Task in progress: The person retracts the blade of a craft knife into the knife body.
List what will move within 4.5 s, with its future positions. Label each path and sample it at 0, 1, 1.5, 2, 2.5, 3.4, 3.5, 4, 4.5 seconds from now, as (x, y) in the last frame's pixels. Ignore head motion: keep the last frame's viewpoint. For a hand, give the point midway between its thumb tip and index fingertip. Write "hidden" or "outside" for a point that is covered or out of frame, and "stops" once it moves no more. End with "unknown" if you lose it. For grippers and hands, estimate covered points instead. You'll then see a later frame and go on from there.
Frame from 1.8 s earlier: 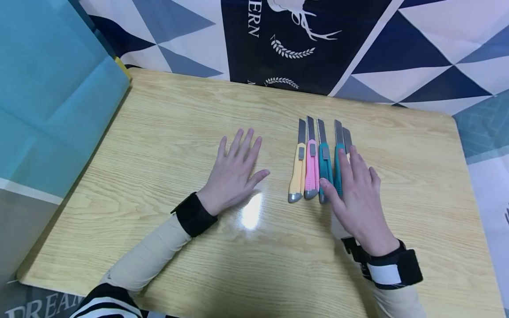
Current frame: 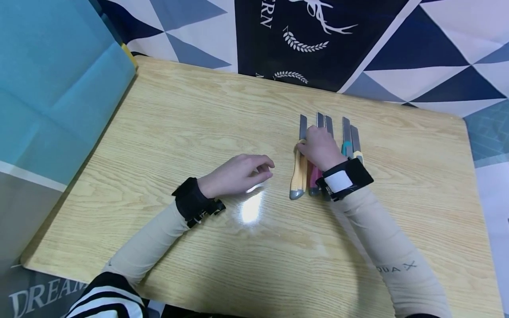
yellow craft knife: (300, 163) (305, 158) (308, 148) (310, 146) (311, 140) (313, 132) stops
left hand: (281, 171) (283, 171) (291, 178) (295, 181) (299, 173) (304, 164) stops
right hand: (311, 147) (315, 146) (319, 136) (322, 137) (325, 131) (325, 125) stops

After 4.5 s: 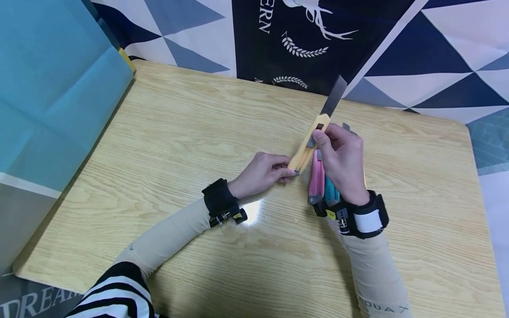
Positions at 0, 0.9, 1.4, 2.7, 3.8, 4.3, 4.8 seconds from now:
left hand: (303, 174) (301, 168) (300, 165) (300, 169) (297, 164) stops
right hand: (322, 132) (322, 130) (325, 134) (320, 137) (313, 138) (312, 141) (310, 142)

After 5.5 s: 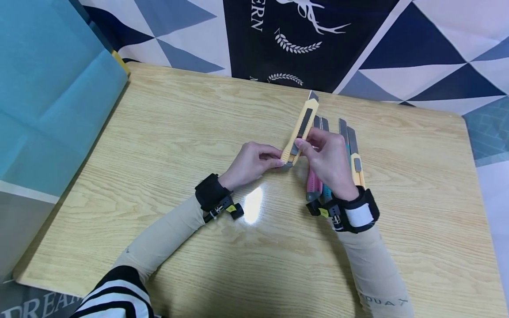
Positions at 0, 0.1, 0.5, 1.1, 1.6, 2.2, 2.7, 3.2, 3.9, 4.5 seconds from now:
yellow craft knife: (301, 132) (301, 132) (301, 133) (300, 122) (299, 123) (297, 123) (298, 122) (296, 123) (294, 126) (275, 135)
left hand: (293, 162) (293, 161) (293, 162) (291, 154) (290, 154) (291, 154) (291, 155) (291, 157) (289, 151) (278, 142)
right hand: (304, 139) (304, 140) (304, 141) (301, 137) (300, 140) (297, 141) (297, 140) (298, 139) (297, 139) (291, 143)

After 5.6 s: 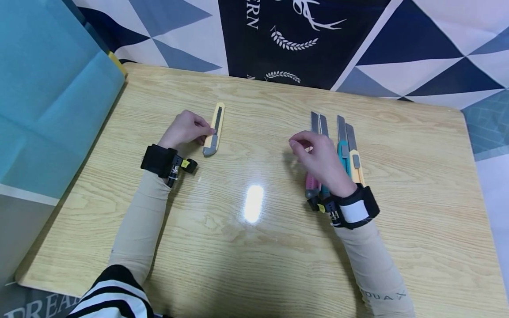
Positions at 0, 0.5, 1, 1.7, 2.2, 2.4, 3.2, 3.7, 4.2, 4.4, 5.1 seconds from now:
yellow craft knife: (215, 129) (222, 134) (224, 136) stops
pink craft knife: (311, 179) (311, 179) (311, 179) (312, 166) (303, 165) (301, 168) (295, 143) (299, 138) (301, 140) stops
left hand: (221, 132) (226, 137) (228, 139) (241, 128) (266, 147) (271, 153) (290, 170) (289, 172) (291, 174) stops
right hand: (299, 141) (307, 138) (319, 137) (322, 149) (315, 156) (310, 159) (306, 138) (309, 133) (313, 129) stops

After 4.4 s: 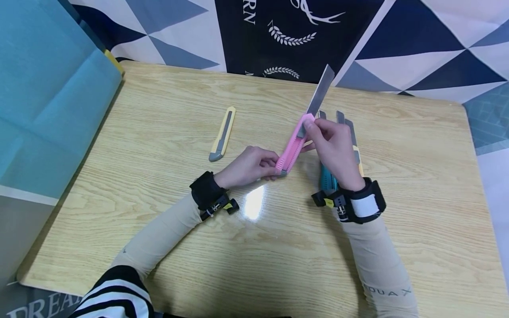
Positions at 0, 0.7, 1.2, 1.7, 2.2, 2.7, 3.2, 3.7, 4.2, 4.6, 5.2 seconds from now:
right hand: (312, 127) (315, 126) (315, 127) (313, 128) (311, 129) (310, 130) (309, 127) (306, 132) (307, 130) (304, 131) (303, 133)

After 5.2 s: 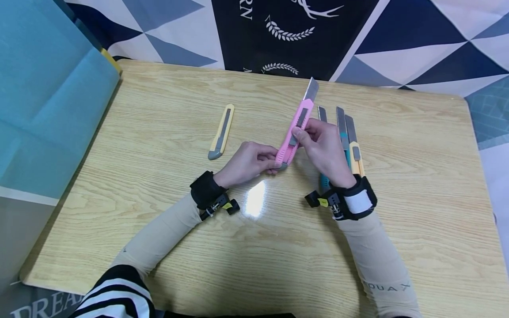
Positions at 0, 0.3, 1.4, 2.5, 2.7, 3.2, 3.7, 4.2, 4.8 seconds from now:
pink craft knife: (296, 131) (295, 131) (292, 125) stops
right hand: (301, 130) (301, 131) (297, 131) (295, 134) (295, 135) (293, 138) (292, 138) (291, 135) (295, 131)

